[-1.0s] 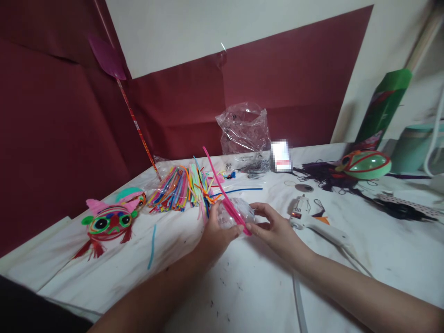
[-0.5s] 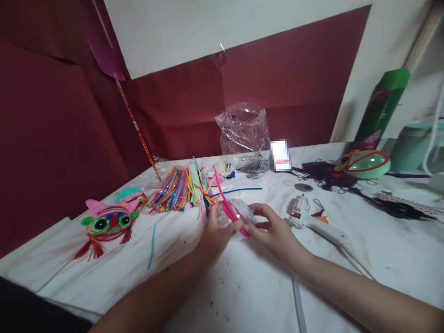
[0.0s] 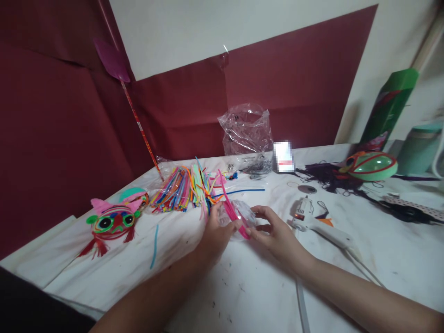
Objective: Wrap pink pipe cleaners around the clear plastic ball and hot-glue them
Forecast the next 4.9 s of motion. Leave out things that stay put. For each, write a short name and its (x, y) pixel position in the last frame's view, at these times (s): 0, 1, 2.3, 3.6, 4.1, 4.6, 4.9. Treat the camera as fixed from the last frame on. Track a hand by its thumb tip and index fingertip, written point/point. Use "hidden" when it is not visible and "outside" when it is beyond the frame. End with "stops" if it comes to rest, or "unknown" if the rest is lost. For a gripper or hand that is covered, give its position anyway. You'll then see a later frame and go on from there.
pink pipe cleaner: (232, 212) (239, 214) (243, 218) (245, 221) stops
left hand: (240, 220)/(225, 203) (244, 233)/(232, 200) (244, 237)/(237, 206) stops

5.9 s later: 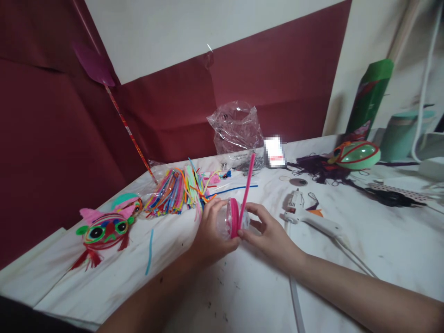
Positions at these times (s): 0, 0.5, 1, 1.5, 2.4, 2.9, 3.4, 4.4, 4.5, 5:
right hand: (240, 230)/(240, 209) (242, 227)/(240, 209) (242, 225)/(242, 209) (241, 229)/(241, 211) (242, 227)/(242, 211) (241, 225)/(240, 209) (242, 227)/(241, 209) (244, 223)/(243, 207) stops

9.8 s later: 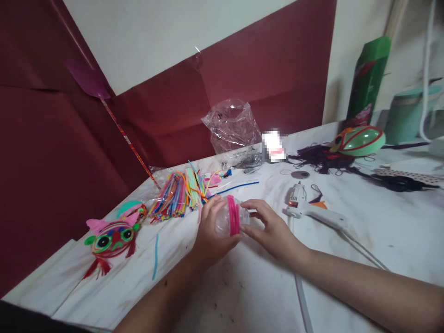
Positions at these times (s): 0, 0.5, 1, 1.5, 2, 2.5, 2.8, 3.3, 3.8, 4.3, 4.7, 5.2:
pink pipe cleaner: (234, 216) (225, 216) (223, 222) (221, 220) (234, 217) stops
left hand: (243, 235)/(226, 202) (233, 221)/(219, 200) (211, 203)/(216, 200) (219, 209)/(213, 198) (239, 233)/(230, 207) (241, 235)/(227, 206) (239, 234)/(226, 206) (243, 237)/(228, 204) (239, 234)/(226, 204) (240, 236)/(228, 205) (244, 237)/(230, 205) (240, 233)/(228, 205)
right hand: (243, 223)/(241, 209) (243, 220)/(238, 207) (243, 213)/(242, 206) (244, 214)/(243, 205) (241, 228)/(240, 208) (241, 228)/(240, 211) (240, 227)/(240, 212) (242, 225)/(241, 213) (242, 228)/(240, 213) (242, 221)/(241, 213) (242, 223)/(242, 214) (241, 218)/(241, 214)

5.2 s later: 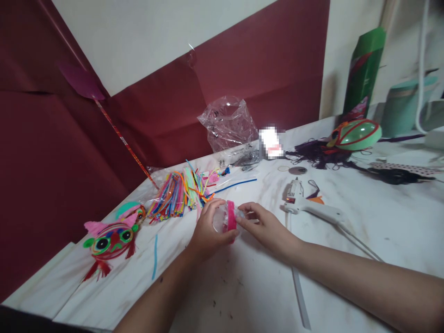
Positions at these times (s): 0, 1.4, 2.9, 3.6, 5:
clear plastic ball: (228, 217) (228, 218) (228, 219) (227, 219) (219, 212)
pink pipe cleaner: (231, 216) (232, 216) (225, 227) (224, 225) (212, 214)
left hand: (237, 231)/(225, 204) (238, 232)/(228, 205) (225, 213)/(218, 202) (221, 207)/(219, 202) (231, 231)/(206, 197)
right hand: (238, 216)/(238, 212) (238, 222)/(238, 210) (237, 219)/(236, 205) (239, 225)/(233, 209) (238, 228)/(231, 211)

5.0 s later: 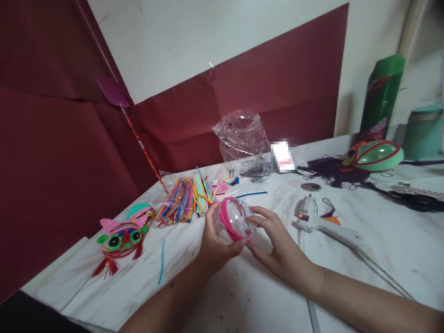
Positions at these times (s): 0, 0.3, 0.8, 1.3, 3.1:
clear plastic ball: (233, 221) (231, 221) (222, 215) (228, 216) (230, 219)
pink pipe cleaner: (226, 222) (224, 221) (214, 214) (220, 215) (228, 219)
white hot glue gun: (327, 228) (327, 228) (327, 228) (316, 215) (283, 246)
left hand: (245, 241)/(219, 204) (242, 243)/(216, 204) (231, 229)/(211, 201) (234, 228)/(216, 203) (238, 239)/(220, 205)
right hand: (251, 239)/(246, 221) (256, 241)/(247, 224) (312, 171)/(307, 164) (324, 225)/(317, 219) (286, 260)/(271, 254)

